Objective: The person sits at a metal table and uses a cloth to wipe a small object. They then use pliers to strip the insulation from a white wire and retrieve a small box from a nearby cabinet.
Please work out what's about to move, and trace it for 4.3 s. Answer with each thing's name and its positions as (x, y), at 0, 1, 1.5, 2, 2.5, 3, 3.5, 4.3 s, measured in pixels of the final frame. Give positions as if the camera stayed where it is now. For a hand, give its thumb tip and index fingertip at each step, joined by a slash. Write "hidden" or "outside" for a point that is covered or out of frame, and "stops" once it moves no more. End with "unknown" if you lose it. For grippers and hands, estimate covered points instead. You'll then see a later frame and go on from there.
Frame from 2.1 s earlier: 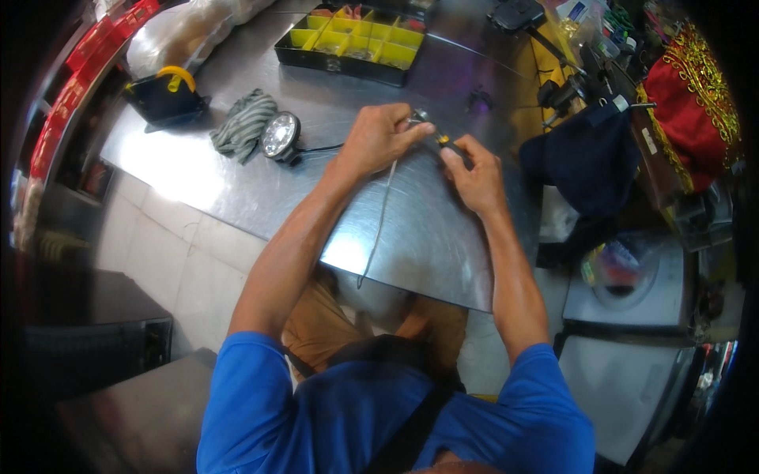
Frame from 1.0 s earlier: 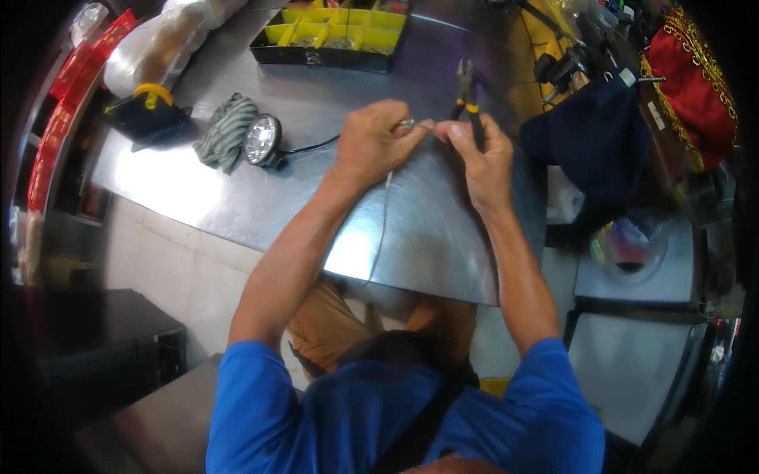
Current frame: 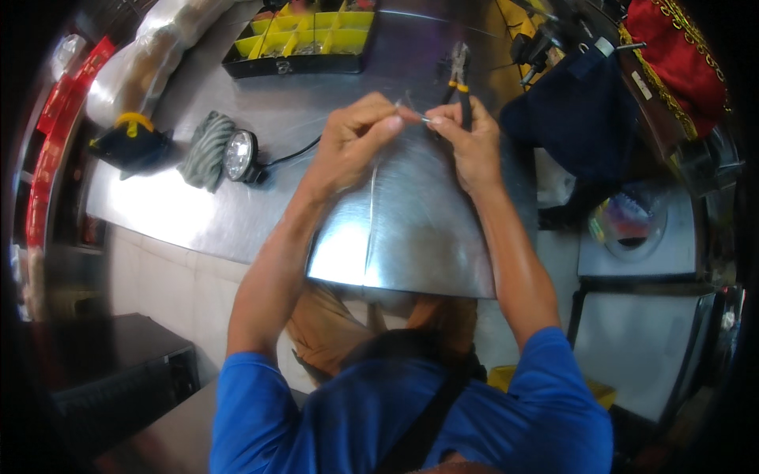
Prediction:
black and yellow pliers: (459, 83) (428, 114) (427, 111) (414, 111) (417, 108) (419, 106) (421, 109) (428, 114)
white wire: (372, 204) (383, 218) (414, 224) (424, 224) (425, 225) (426, 225) (426, 228) (423, 240)
round LED lamp with black cable: (242, 155) (242, 155) (241, 156) (295, 139) (312, 105) stops
left hand: (401, 127)/(411, 122) (430, 169)/(431, 158) (328, 127)/(320, 127) (394, 138)/(392, 127) (397, 129)/(392, 122) (400, 125)/(401, 121) (411, 134)/(409, 129) (405, 135)/(399, 130)
right hand: (435, 117)/(455, 125) (451, 99)/(432, 109) (437, 110)/(425, 123) (424, 118)/(412, 122) (414, 126)/(407, 124) (413, 125)/(408, 124) (424, 121)/(415, 124) (417, 137)/(416, 144)

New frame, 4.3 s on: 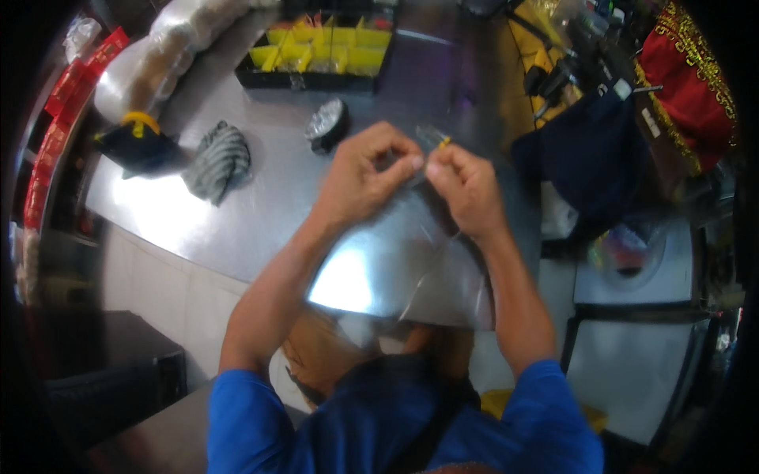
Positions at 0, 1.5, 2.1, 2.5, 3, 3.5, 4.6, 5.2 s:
white wire: (429, 270) (469, 219) (465, 220) (486, 261) (482, 273) (409, 248) (399, 271) (400, 277)
round LED lamp with black cable: (326, 124) (336, 125) (315, 132) (314, 144) stops
grey metal cabinet door: (164, 444) (164, 444) (164, 444) (164, 444) (164, 444) outside (154, 443) outside
left hand: (419, 164)/(413, 158) (404, 181)/(398, 176) (396, 177)/(390, 171) (336, 270)/(325, 265) (285, 446)/(289, 454) outside (248, 396)/(234, 410) outside
right hand: (430, 166)/(428, 174) (426, 187)/(427, 205) (419, 182)/(421, 201) (462, 163)/(466, 180) (449, 163)/(449, 173) (435, 141)/(430, 151) (432, 156)/(432, 162) (434, 162)/(444, 170)

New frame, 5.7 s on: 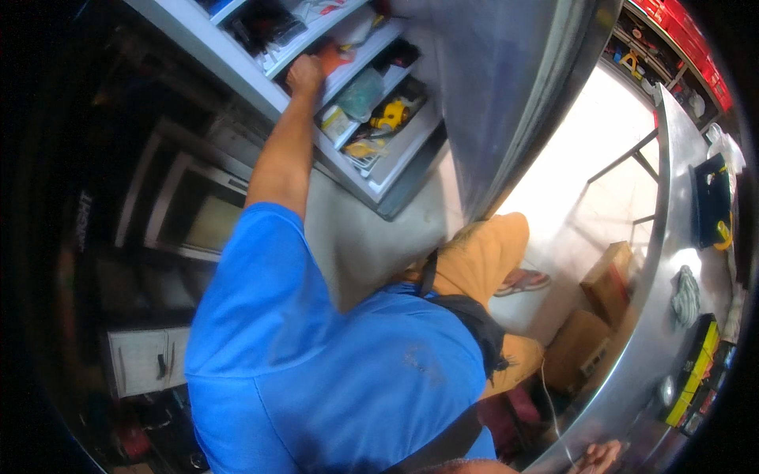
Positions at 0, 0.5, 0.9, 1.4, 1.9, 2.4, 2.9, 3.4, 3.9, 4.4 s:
white wire: (554, 412) (550, 407) (550, 407) (554, 409) (557, 413) (554, 415) (552, 420) (553, 429) (557, 422) (574, 424)
grey metal cabinet door: (516, 95) (516, 95) (516, 95) (516, 95) (516, 95) (516, 95) (516, 95) (395, 61) (459, 42) (459, 42)
clear plastic parts box: hidden hidden hidden hidden hidden hidden hidden hidden (373, 218) (587, 347)
left hand: (315, 55)/(308, 62) (313, 57)/(307, 66) (321, 62)/(307, 60) (293, 46)/(307, 59) (312, 42)/(322, 37) (307, 67)/(322, 64) (322, 76)/(337, 72) (340, 97)/(356, 89) (355, 255)/(369, 245) (553, 323)/(572, 308)
right hand: (616, 447)/(615, 447) (619, 446)/(614, 447) (618, 445)/(615, 446) (621, 442)/(612, 448) (619, 441)/(618, 442) (618, 441)/(618, 441) (615, 445)/(613, 442) (616, 445)/(610, 443) (621, 443)/(616, 436) (628, 431)/(629, 426)

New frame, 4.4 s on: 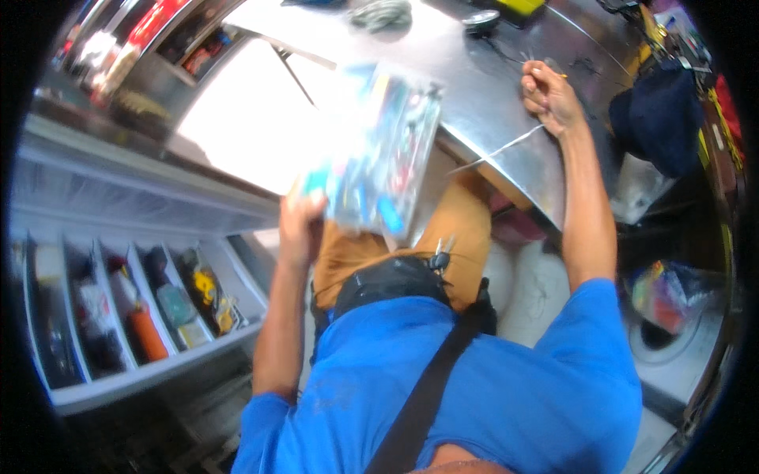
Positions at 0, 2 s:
white wire: (498, 150) (466, 109)
clear plastic parts box: (374, 148) (408, 36)
left hand: (318, 200)/(327, 169) (396, 77)/(380, 46)
right hand: (534, 68)/(526, 68) (445, 69)/(463, 41)

